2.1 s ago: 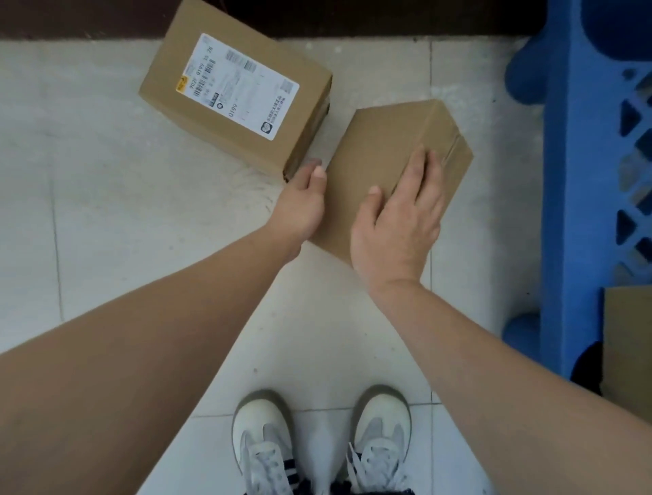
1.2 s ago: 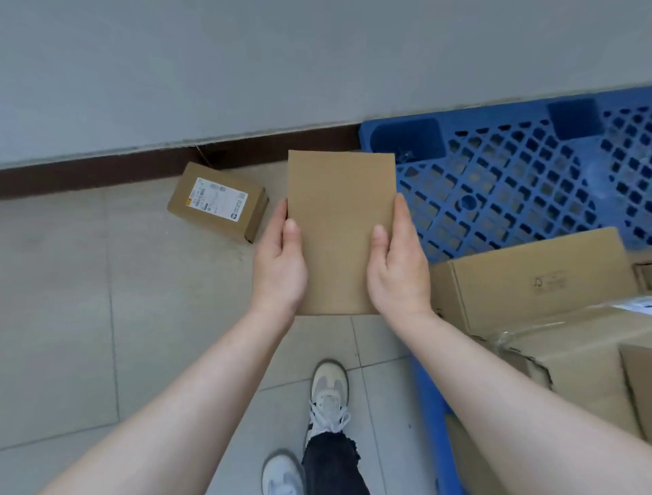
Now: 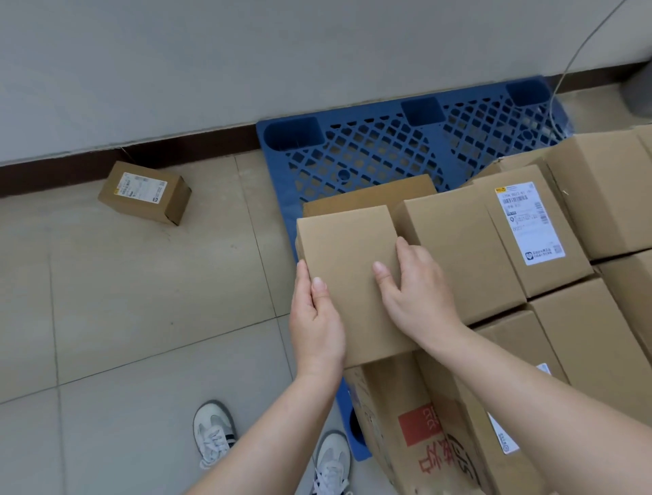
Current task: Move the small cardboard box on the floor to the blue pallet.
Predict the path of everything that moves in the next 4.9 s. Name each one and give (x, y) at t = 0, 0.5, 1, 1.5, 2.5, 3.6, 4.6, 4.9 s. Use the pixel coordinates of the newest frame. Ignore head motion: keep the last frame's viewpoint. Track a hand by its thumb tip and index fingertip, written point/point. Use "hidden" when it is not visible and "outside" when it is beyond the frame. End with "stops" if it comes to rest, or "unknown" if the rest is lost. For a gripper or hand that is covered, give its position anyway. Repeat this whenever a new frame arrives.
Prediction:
small plain cardboard box: (354, 284) (370, 284) (371, 277) (376, 271) stops
small cardboard box with shipping label: (144, 191) (144, 191) (144, 191) (144, 191) (144, 191) (138, 189) (67, 137) (94, 173)
left hand: (313, 276)/(300, 256) (331, 282)/(316, 260) (344, 290)/(327, 256) (279, 255)/(275, 234) (1, 144)/(21, 142) (125, 200)/(116, 201) (21, 148)/outside (40, 185)/(14, 161)
right hand: (375, 261)/(399, 235) (389, 267)/(408, 249) (391, 263)/(411, 247) (371, 201)/(367, 179) (58, 71)/(79, 68) (146, 168)/(148, 163) (115, 118)/(118, 93) (151, 147)/(152, 115)

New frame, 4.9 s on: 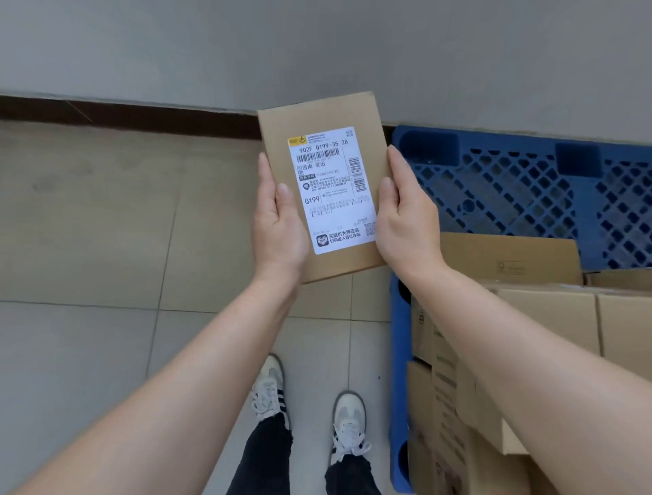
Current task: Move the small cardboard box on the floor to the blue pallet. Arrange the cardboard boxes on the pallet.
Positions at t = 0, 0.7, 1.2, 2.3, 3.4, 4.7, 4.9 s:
small cardboard box with shipping label: (328, 187) (472, 460) outside outside outside stops
left hand: (280, 184)/(260, 153) (398, 450)/(376, 389) outside outside outside outside outside
right hand: (387, 178)/(392, 142) (569, 475)/(578, 406) outside outside outside outside outside

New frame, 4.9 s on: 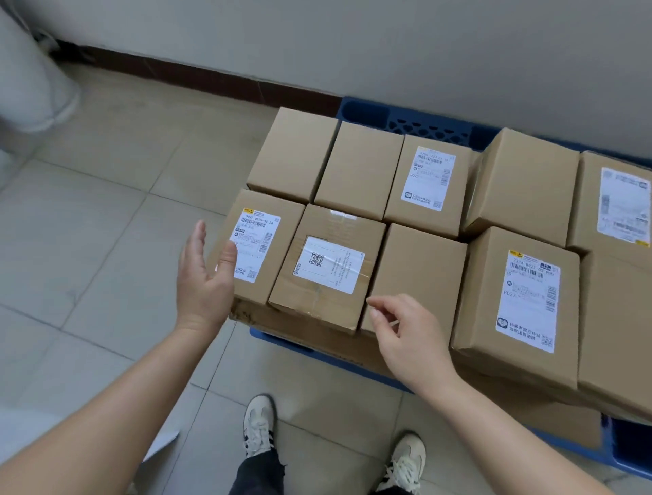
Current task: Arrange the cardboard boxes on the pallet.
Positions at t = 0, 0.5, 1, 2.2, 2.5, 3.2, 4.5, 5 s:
left hand: (228, 242)/(202, 220) (230, 318)/(207, 300) (245, 323)/(210, 313) (265, 328)/(247, 315) (264, 337)/(259, 315) (245, 337)/(257, 310) (194, 299)/(199, 274) (212, 274)/(200, 271)
right hand: (374, 307)/(365, 296) (377, 352)/(374, 334) (345, 381)/(340, 366) (374, 371)/(361, 360) (364, 401)/(365, 398) (374, 390)/(389, 367) (415, 376)/(455, 355) (438, 377)/(434, 367)

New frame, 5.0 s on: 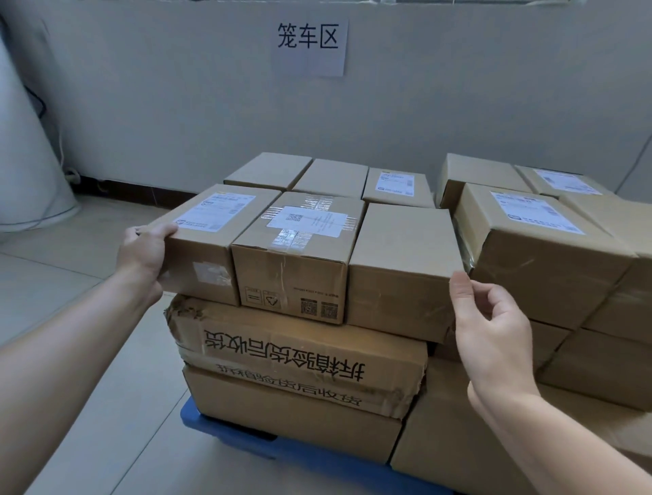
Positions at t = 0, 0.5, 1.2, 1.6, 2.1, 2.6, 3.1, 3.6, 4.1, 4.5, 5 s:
small cardboard box with shipping label: (211, 227) (201, 236) (218, 224) stops
cardboard box with large shipping label: (535, 235) (535, 235) (535, 235) (535, 235) (535, 235) (535, 235) (496, 245) (496, 262) (494, 280) (527, 250) (527, 250)
wide plain cardboard box: (616, 227) (616, 227) (616, 227) (616, 227) (616, 227) (616, 227) (638, 259) (651, 277) outside outside outside
left hand: (171, 220)/(156, 225) (162, 228)/(150, 235) (383, 168)/(364, 165) (517, 178)/(494, 187) (474, 230)/(467, 217) (501, 365)/(457, 334) (491, 381)/(435, 336) (497, 410)/(444, 357) (484, 400)/(451, 373) (429, 197)/(423, 175) (440, 157)/(447, 168)
right hand: (459, 268)/(452, 283) (470, 276)/(469, 300) (471, 135)/(476, 146) (638, 146)/(638, 152) outside outside outside outside outside outside (636, 182)/(607, 211)

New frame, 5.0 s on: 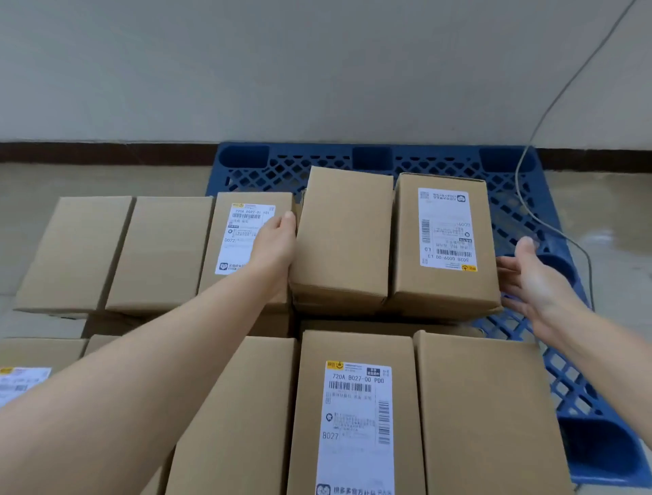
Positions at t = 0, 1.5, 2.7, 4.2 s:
small plain cardboard box: (74, 254) (74, 254) (74, 254) (67, 287)
plain cardboard box: (160, 254) (160, 254) (158, 269) (115, 269)
narrow cardboard box with shipping label: (242, 243) (242, 243) (249, 262) (214, 274)
plain brown cardboard box: (344, 235) (347, 265) stops
cardboard box with upside-down label: (444, 240) (449, 266) (387, 199) hidden
left hand: (287, 214)/(300, 224) (313, 208)/(319, 230) (201, 217)/(201, 210) (112, 215)/(105, 195)
right hand: (522, 238)/(487, 260) (499, 220)/(469, 255) (237, 201)/(249, 211) (150, 211)/(164, 203)

